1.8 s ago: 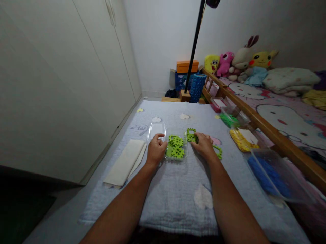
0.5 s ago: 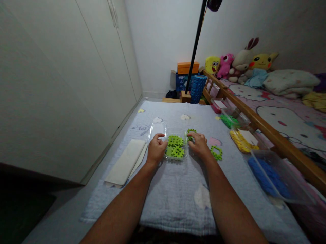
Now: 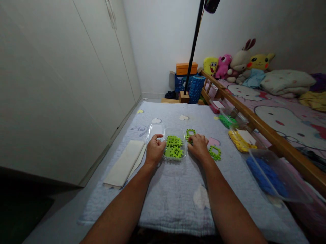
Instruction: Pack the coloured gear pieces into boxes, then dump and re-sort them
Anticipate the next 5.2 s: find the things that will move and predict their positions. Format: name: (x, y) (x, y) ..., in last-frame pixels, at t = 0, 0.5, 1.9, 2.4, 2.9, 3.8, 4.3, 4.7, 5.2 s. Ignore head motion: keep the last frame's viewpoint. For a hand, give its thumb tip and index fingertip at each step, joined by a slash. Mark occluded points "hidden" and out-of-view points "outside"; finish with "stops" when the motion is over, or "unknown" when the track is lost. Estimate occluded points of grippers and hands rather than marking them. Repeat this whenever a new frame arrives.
lime green gear piece: hidden hidden (199, 141) (198, 139) (175, 140) (173, 144) hidden hidden hidden
right hand: (190, 144)/(188, 141) (190, 144)/(189, 138) (197, 143)/(200, 138) (196, 142)/(200, 135) (175, 142)/(173, 136) (179, 149)/(173, 146) (195, 136)/(190, 133) (192, 137)/(188, 130) (189, 135)/(186, 127)

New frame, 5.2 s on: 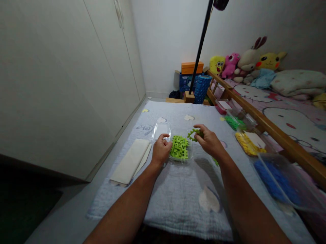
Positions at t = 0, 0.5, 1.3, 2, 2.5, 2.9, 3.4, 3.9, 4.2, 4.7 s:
lime green square gear frame: (194, 135) (181, 141) hidden hidden hidden hidden hidden hidden hidden hidden
lime green square gear frame: (223, 155) (223, 155) (222, 156) (219, 153) (220, 154) (217, 148) (178, 139) (179, 140) hidden hidden
right hand: (195, 136)/(192, 128) (185, 143)/(183, 137) (217, 154)/(216, 146) (216, 157)/(213, 148) (217, 154)/(216, 149) (214, 144)/(213, 142) (179, 133)/(178, 129) (181, 138)/(177, 135) (200, 140)/(198, 137) (213, 162)/(210, 158)

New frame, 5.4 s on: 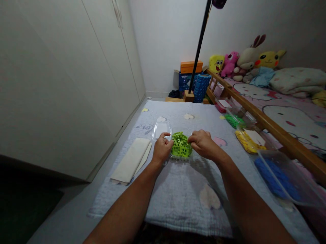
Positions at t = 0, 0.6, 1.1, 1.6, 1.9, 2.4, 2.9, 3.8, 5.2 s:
clear plastic lid with white label: (162, 130) (162, 130) (162, 130) (162, 130) (162, 129) (161, 117) (186, 121) (183, 138) (184, 138)
left hand: (172, 141)/(171, 137) (167, 135)/(168, 136) (164, 144)/(164, 140) (165, 141)/(166, 142) (165, 140)/(166, 142) (161, 132)/(162, 134) (175, 135)/(171, 137) (172, 138)/(167, 146) (176, 141)/(173, 135)
right hand: (192, 144)/(187, 146) (196, 145)/(191, 142) (200, 145)/(196, 144) (199, 145)/(196, 145) (199, 146)/(196, 145) (203, 142)/(200, 141) (193, 141)/(196, 131) (195, 149)/(192, 138) (194, 142)/(193, 138)

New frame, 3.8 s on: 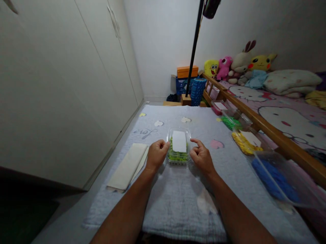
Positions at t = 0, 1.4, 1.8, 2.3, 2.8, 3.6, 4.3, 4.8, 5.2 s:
clear plastic box of lime green gear pieces: (179, 150) (181, 146) (181, 146) (180, 144) (181, 144) (181, 144) (182, 143) (184, 140) (187, 138)
clear plastic lid with white label: (179, 142) (181, 142) (180, 141) (180, 140) (180, 140) (181, 140) (181, 139) (184, 136) (187, 135)
left hand: (169, 142)/(164, 151) (173, 145)/(170, 139) (173, 145)/(170, 139) (173, 144)/(169, 139) (174, 144)/(169, 139) (171, 142)/(169, 138) (170, 143)/(169, 138) (173, 146)/(173, 141) (175, 148)/(174, 143)
right hand: (192, 152)/(189, 141) (191, 146)/(191, 142) (191, 146)/(190, 141) (189, 145)/(191, 141) (189, 145)/(189, 143) (192, 144)/(191, 144) (194, 144)/(195, 140) (181, 153)/(184, 145) (186, 149)/(190, 144)

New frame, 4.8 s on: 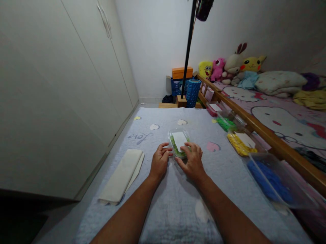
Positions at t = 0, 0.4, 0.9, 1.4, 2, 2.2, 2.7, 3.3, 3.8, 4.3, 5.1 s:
clear plastic box of lime green gear pieces: (180, 145) (183, 143) (192, 136) (208, 128) (211, 122) stops
clear plastic lid with white label: (180, 141) (183, 139) (192, 133) (209, 125) (211, 120) stops
left hand: (169, 151)/(169, 146) (171, 153)/(170, 147) (171, 153)/(171, 148) (171, 154)/(171, 148) (172, 154)/(171, 149) (172, 154)/(171, 149) (172, 154)/(172, 149) (171, 154)/(171, 149) (168, 153)/(169, 149) (167, 152)/(167, 149) (169, 157)/(171, 154)
right hand: (178, 158)/(180, 150) (182, 154)/(186, 148) (190, 145)/(195, 141) (205, 134)/(210, 133) (209, 128)/(210, 129) (209, 127)/(210, 128) (209, 123)/(209, 124) (194, 148)/(196, 143) (195, 147)/(196, 143) (195, 147)/(196, 143) (206, 134)/(205, 129)

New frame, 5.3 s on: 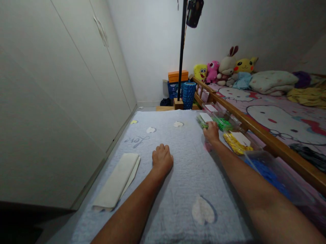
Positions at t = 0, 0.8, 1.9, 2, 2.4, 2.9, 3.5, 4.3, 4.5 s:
clear plastic box of lime green gear pieces: (205, 121) (194, 131) (183, 140) (181, 142) (180, 143) (180, 143) (179, 143) stops
clear plastic lid with white label: (206, 118) (194, 128) (183, 137) (181, 139) (180, 140) (180, 139) (179, 139) (179, 142) (179, 142)
left hand: (167, 154)/(167, 152) (167, 154)/(168, 152) (181, 155)/(177, 141) (181, 155)/(175, 141) (182, 157)/(174, 141) (182, 158)/(174, 140) (181, 158)/(169, 137) stops
right hand: (206, 129)/(204, 124) (190, 139)/(187, 137) (192, 133)/(192, 130) (190, 134)/(190, 130) (189, 135)/(189, 131) (190, 134)/(190, 131) (190, 135)/(189, 131) (191, 139)/(188, 133) (191, 141)/(188, 134)

